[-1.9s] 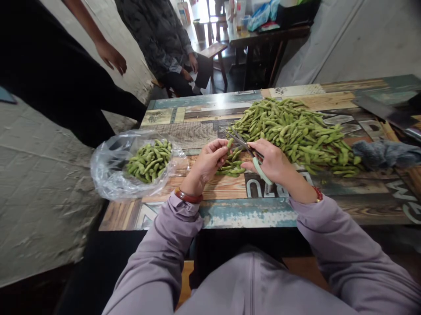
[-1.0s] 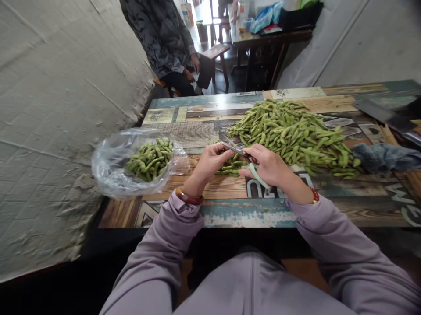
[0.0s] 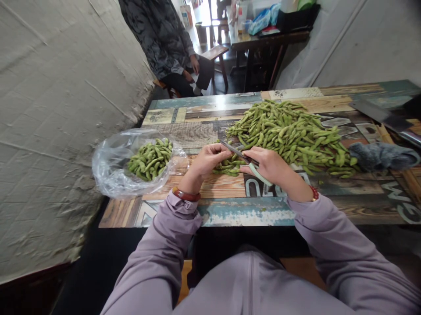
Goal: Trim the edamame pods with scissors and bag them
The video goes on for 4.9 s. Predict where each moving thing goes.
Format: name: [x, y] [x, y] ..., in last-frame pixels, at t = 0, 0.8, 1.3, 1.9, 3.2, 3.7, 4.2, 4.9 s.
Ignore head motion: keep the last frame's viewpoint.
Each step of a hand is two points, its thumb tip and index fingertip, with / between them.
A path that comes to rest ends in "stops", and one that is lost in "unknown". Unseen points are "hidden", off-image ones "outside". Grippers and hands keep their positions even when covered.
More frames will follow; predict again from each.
left hand: [235, 153]/[229, 158] [228, 145]/[223, 148] [227, 145]/[222, 150] [220, 145]/[219, 146] [234, 149]/[231, 151] [236, 151]/[234, 153] [233, 152]/[232, 155] [228, 147]/[221, 146]
right hand: [241, 169]/[240, 159] [239, 168]/[241, 152] [240, 166]/[241, 155] [242, 161]/[243, 150] [240, 167]/[240, 151] [240, 168]/[239, 155] [239, 168]/[239, 157] [240, 165]/[242, 150]

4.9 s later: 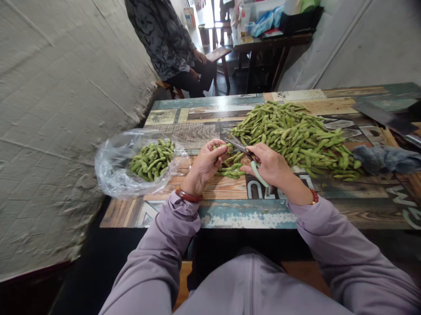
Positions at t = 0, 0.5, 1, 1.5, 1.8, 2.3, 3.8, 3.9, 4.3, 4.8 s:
left hand: [230, 148]/[224, 147] [234, 150]/[227, 149] [234, 151]/[228, 149] [235, 152]/[228, 149] [228, 144]/[222, 145] [219, 144]/[218, 146] [231, 149]/[233, 150] [231, 150]/[231, 150] [236, 154]/[230, 154] [238, 157]/[232, 157]

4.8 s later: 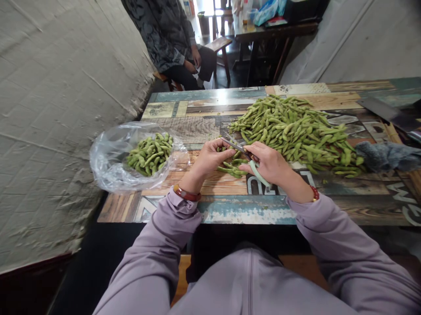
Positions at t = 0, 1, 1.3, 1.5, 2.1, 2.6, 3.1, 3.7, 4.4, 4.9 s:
green edamame pod: [224, 149] [220, 139] [222, 144] [223, 144] [230, 144] [225, 144] hidden hidden hidden hidden
left hand: [238, 152]/[232, 152] [230, 143]/[222, 144] [230, 144]/[224, 145] [230, 145]/[224, 145] [232, 145]/[225, 147] [224, 135]/[218, 143] [218, 156]/[218, 156] [220, 148]/[223, 145] [231, 147]/[226, 148] [235, 150]/[231, 152]
right hand: [239, 168]/[240, 153] [243, 162]/[245, 148] [241, 165]/[243, 147] [241, 165]/[243, 147] [242, 163]/[242, 151] [242, 163]/[243, 152] [243, 160]/[245, 148] [243, 160]/[245, 148] [243, 163]/[244, 146] [241, 167]/[242, 148]

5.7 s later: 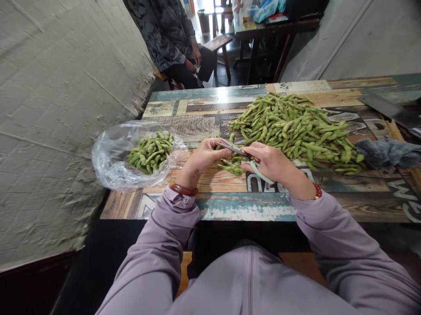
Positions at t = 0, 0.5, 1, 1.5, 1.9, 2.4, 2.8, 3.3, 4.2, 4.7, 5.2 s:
scissors with mint-green handles: [246, 155] [246, 154] [246, 148] [247, 149] [245, 151] [254, 143] [252, 143] [262, 136] [255, 141] [249, 146] [248, 146]
left hand: [235, 153]/[233, 152] [233, 151]/[229, 152] [232, 145]/[225, 144] [234, 147]/[227, 147] [232, 143]/[225, 145] [219, 141]/[214, 139] [158, 131]/[162, 128] [214, 140]/[216, 141] [239, 145]/[236, 140] [240, 143]/[237, 147] [243, 145]/[241, 146]
right hand: [242, 166]/[239, 155] [242, 166]/[240, 154] [240, 165]/[242, 147] [241, 164]/[241, 149] [242, 163]/[241, 151] [246, 153]/[248, 142] [245, 154]/[248, 142] [252, 144]/[255, 133] [248, 148]/[250, 136] [243, 161]/[243, 143] [243, 165]/[241, 143]

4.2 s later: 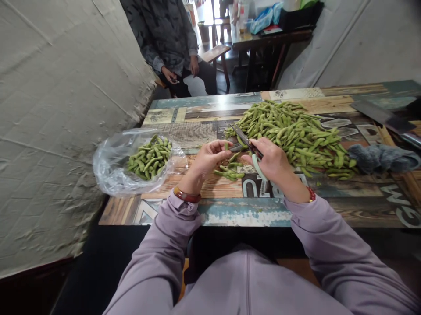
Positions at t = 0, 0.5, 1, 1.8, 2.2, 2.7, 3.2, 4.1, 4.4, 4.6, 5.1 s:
scissors with mint-green handles: [251, 148] [244, 153] [243, 153] [244, 156] [244, 157] [246, 150] [246, 150] [246, 154] [248, 151] [251, 148] [251, 149]
green edamame pod: [234, 149] [227, 150] [229, 151] [227, 153] [226, 152] [223, 144] [225, 145] [227, 146] [218, 145] hidden hidden
left hand: [234, 153]/[232, 147] [235, 151]/[232, 154] [238, 153]/[236, 153] [237, 154]/[236, 157] [237, 155]/[231, 160] [223, 143]/[218, 143] [225, 145]/[222, 145] [226, 143]/[222, 148] [217, 137]/[215, 141] [230, 147]/[229, 147] [236, 156]/[232, 154]
right hand: [243, 155]/[245, 144] [239, 167]/[239, 150] [239, 171]/[237, 150] [241, 168]/[240, 156] [242, 169]/[240, 157] [241, 165]/[242, 147] [240, 164]/[242, 147] [240, 164]/[241, 154] [241, 161]/[244, 151] [243, 158]/[246, 147] [244, 157]/[246, 147]

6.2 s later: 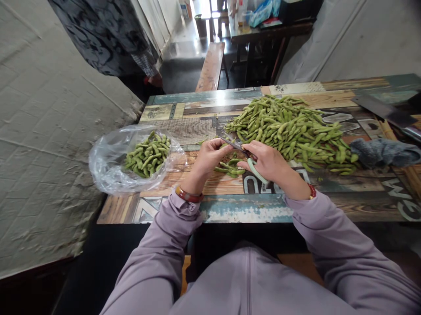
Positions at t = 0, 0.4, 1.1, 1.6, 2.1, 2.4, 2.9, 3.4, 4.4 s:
scissors with mint-green handles: [244, 152] [244, 153] [244, 149] [245, 150] [249, 144] [249, 144] [249, 144] [243, 148] [243, 152]
green edamame pod: hidden hidden hidden hidden hidden hidden [225, 134] [222, 143] [225, 146]
left hand: [236, 147]/[234, 149] [235, 147]/[229, 150] [227, 141]/[221, 142] [228, 141]/[222, 142] [218, 136]/[217, 136] [228, 142]/[224, 144] [227, 141]/[218, 142] [232, 144]/[229, 149] [236, 147]/[233, 150]
right hand: [239, 164]/[240, 152] [240, 163]/[241, 155] [238, 164]/[240, 148] [237, 161]/[240, 150] [242, 155]/[244, 143] [243, 154]/[244, 143] [242, 154]/[244, 143] [240, 163]/[240, 147] [240, 162]/[240, 152]

